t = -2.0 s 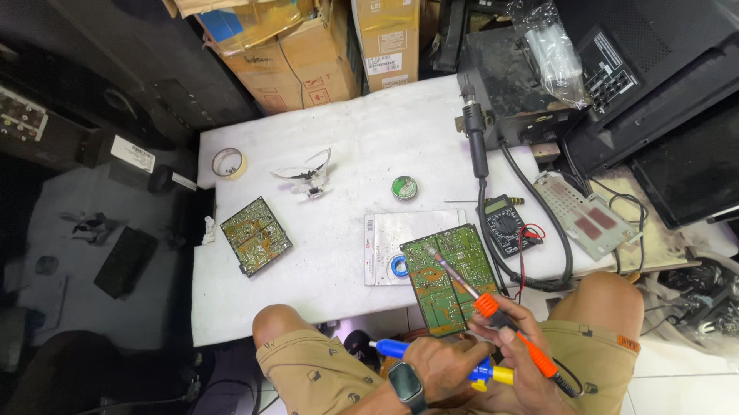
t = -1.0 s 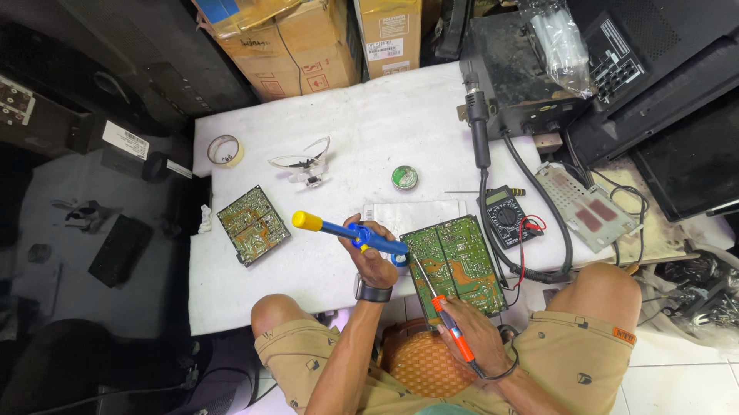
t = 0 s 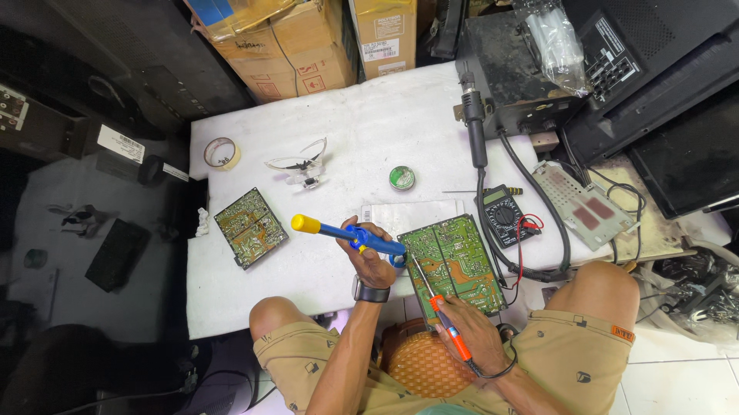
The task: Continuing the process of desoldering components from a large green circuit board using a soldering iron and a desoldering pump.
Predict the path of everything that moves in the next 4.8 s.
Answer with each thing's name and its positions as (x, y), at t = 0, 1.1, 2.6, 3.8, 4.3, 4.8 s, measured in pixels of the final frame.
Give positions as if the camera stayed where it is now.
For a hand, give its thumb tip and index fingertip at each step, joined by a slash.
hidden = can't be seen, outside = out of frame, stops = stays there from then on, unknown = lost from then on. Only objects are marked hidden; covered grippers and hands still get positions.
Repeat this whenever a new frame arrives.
orange-handled soldering iron: (442, 314) (441, 313) (460, 309) (524, 302) (508, 326) (481, 293)
blue and yellow desoldering pump: (353, 236) (358, 232) (388, 240) (451, 362) (471, 387) (385, 253)
left hand: (366, 251)/(356, 221) (370, 249)/(361, 218) (404, 249)/(400, 242) (465, 367)/(457, 346) (524, 389)/(518, 370) (408, 260)/(394, 255)
right hand: (438, 328)/(440, 303) (437, 327)/(440, 302) (452, 321)/(462, 296) (535, 318)/(522, 287) (516, 344)/(501, 311) (474, 304)/(482, 273)

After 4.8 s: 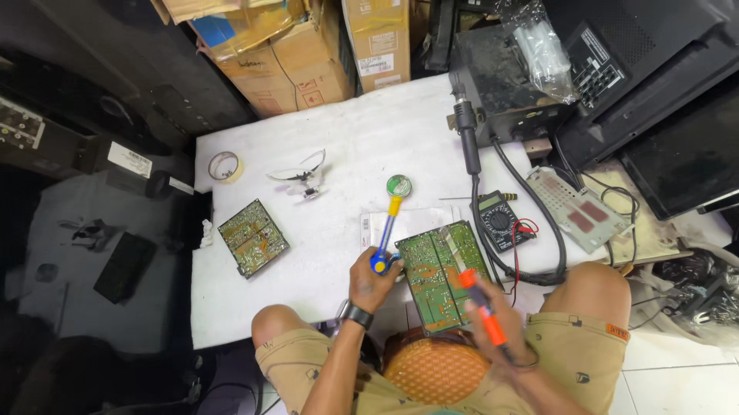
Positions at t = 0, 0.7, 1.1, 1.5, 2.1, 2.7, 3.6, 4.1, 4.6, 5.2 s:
orange-handled soldering iron: (475, 293) (439, 315) stops
left hand: (404, 262)/(390, 258) (391, 260)/(390, 248) stops
right hand: (468, 304)/(476, 274) (435, 331)/(440, 304) stops

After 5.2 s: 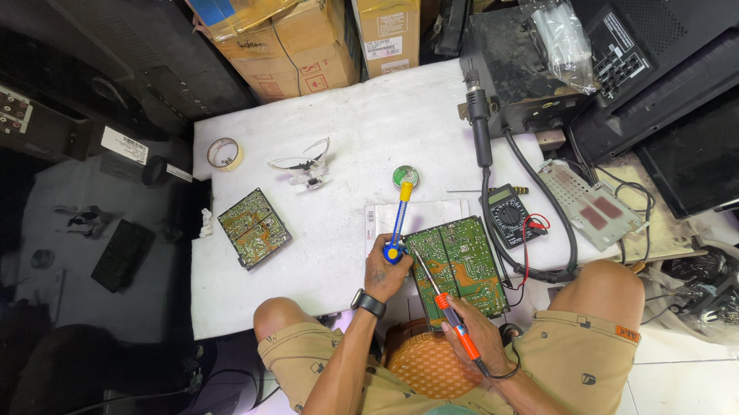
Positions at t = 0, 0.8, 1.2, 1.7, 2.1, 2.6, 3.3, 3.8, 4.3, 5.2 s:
orange-handled soldering iron: (448, 312) (443, 312) (444, 312) (561, 291) (510, 320) (464, 303) (443, 312) (442, 311) (440, 311) (468, 306)
blue and yellow desoldering pump: (393, 247) (384, 245) (370, 248) (440, 330) (448, 370) (368, 257) (358, 237) (356, 236) (355, 228) (374, 239)
left hand: (408, 257)/(401, 243) (399, 250)/(395, 237) (386, 246)/(381, 238) (445, 334)/(442, 320) (493, 378)/(490, 366) (387, 268)/(377, 244) (375, 249)/(356, 222) (372, 247)/(353, 222) (370, 237)/(352, 212) (409, 246)/(379, 221)
right hand: (445, 327)/(450, 299) (438, 327)/(445, 302) (439, 327)/(445, 302) (560, 312)/(560, 268) (513, 339)/(511, 303) (460, 320)/(469, 287) (438, 327)/(444, 300) (438, 326)/(444, 300) (436, 325)/(442, 300) (460, 319)/(471, 294)

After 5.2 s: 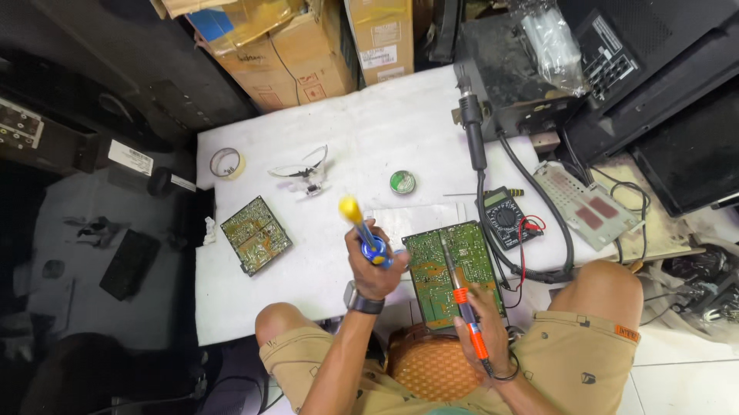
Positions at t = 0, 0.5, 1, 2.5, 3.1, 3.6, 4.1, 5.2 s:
orange-handled soldering iron: (464, 308) (471, 303) (464, 301) (542, 287) (500, 311) (524, 273) (439, 318) (431, 319)
blue and yellow desoldering pump: (369, 243) (389, 245) (384, 250) (447, 345) (457, 364) (398, 263) (375, 262) (373, 257)
left hand: (403, 249)/(374, 226) (406, 251)/(404, 244) (402, 259)/(396, 251) (439, 341)/(450, 318) (505, 366)/(499, 356) (415, 272)/(405, 266) (393, 271)/(386, 266) (384, 266)/(388, 248)
right hand: (457, 321)/(467, 296) (464, 315)/(477, 290) (456, 313)/(468, 290) (549, 304)/(541, 271) (506, 323)/(498, 295) (517, 281)/(529, 252) (434, 329)/(436, 308) (425, 331)/(428, 311)

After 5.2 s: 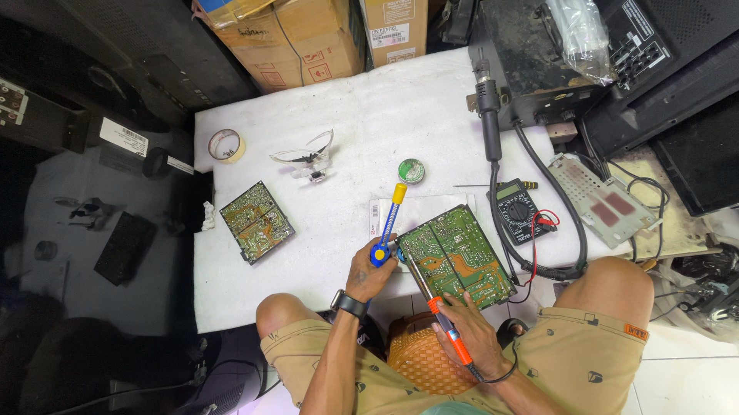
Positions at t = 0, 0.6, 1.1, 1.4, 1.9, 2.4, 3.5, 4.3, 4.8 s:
orange-handled soldering iron: (441, 316) (442, 316) (443, 316) (441, 317) (441, 317) (441, 318) (533, 291) (490, 298) (452, 316)
blue and yellow desoldering pump: (381, 249) (381, 249) (381, 248) (382, 248) (382, 248) (357, 246) (443, 335) (374, 265) (336, 255)
left hand: (393, 259)/(397, 240) (396, 260)/(397, 240) (397, 259)/(397, 240) (396, 259)/(397, 240) (397, 258)/(397, 241) (364, 238)/(373, 237) (442, 333)/(443, 321) (399, 271)/(386, 257) (353, 260)/(337, 241)
right hand: (434, 327)/(438, 307) (435, 327)/(438, 308) (436, 329)/(439, 308) (434, 327)/(438, 307) (436, 326)/(437, 307) (437, 327)/(438, 307) (535, 305)/(532, 272) (486, 311)/(490, 283) (447, 326)/(450, 303)

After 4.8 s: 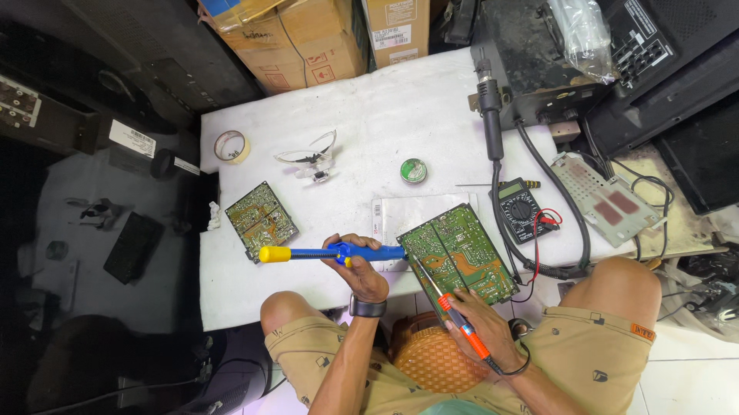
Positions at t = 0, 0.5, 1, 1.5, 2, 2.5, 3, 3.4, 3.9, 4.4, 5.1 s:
orange-handled soldering iron: (453, 314) (451, 313) (451, 314) (472, 317) (522, 282) (551, 273) (524, 312) (550, 292) (463, 309) (455, 308) (453, 307)
blue and yellow desoldering pump: (337, 252) (349, 252) (361, 256) (341, 261) (389, 248) (454, 315) (473, 360) (485, 332) (373, 258) stops
left hand: (354, 257)/(338, 239) (367, 257)/(349, 237) (382, 262)/(363, 243) (369, 260)/(349, 246) (406, 255)/(388, 239) (454, 310)/(452, 303) (509, 358)/(508, 352) (492, 334)/(497, 320) (399, 261)/(387, 259) (400, 262)/(388, 261) (396, 257)/(388, 252)
right hand: (448, 323)/(450, 300) (445, 324)/(448, 301) (446, 324)/(448, 302) (467, 329)/(472, 303) (510, 290)/(527, 264) (550, 286)/(551, 258) (533, 328)/(520, 301) (562, 311)/(551, 278) (459, 318)/(462, 297) (451, 318)/(453, 297) (449, 319)/(450, 296)

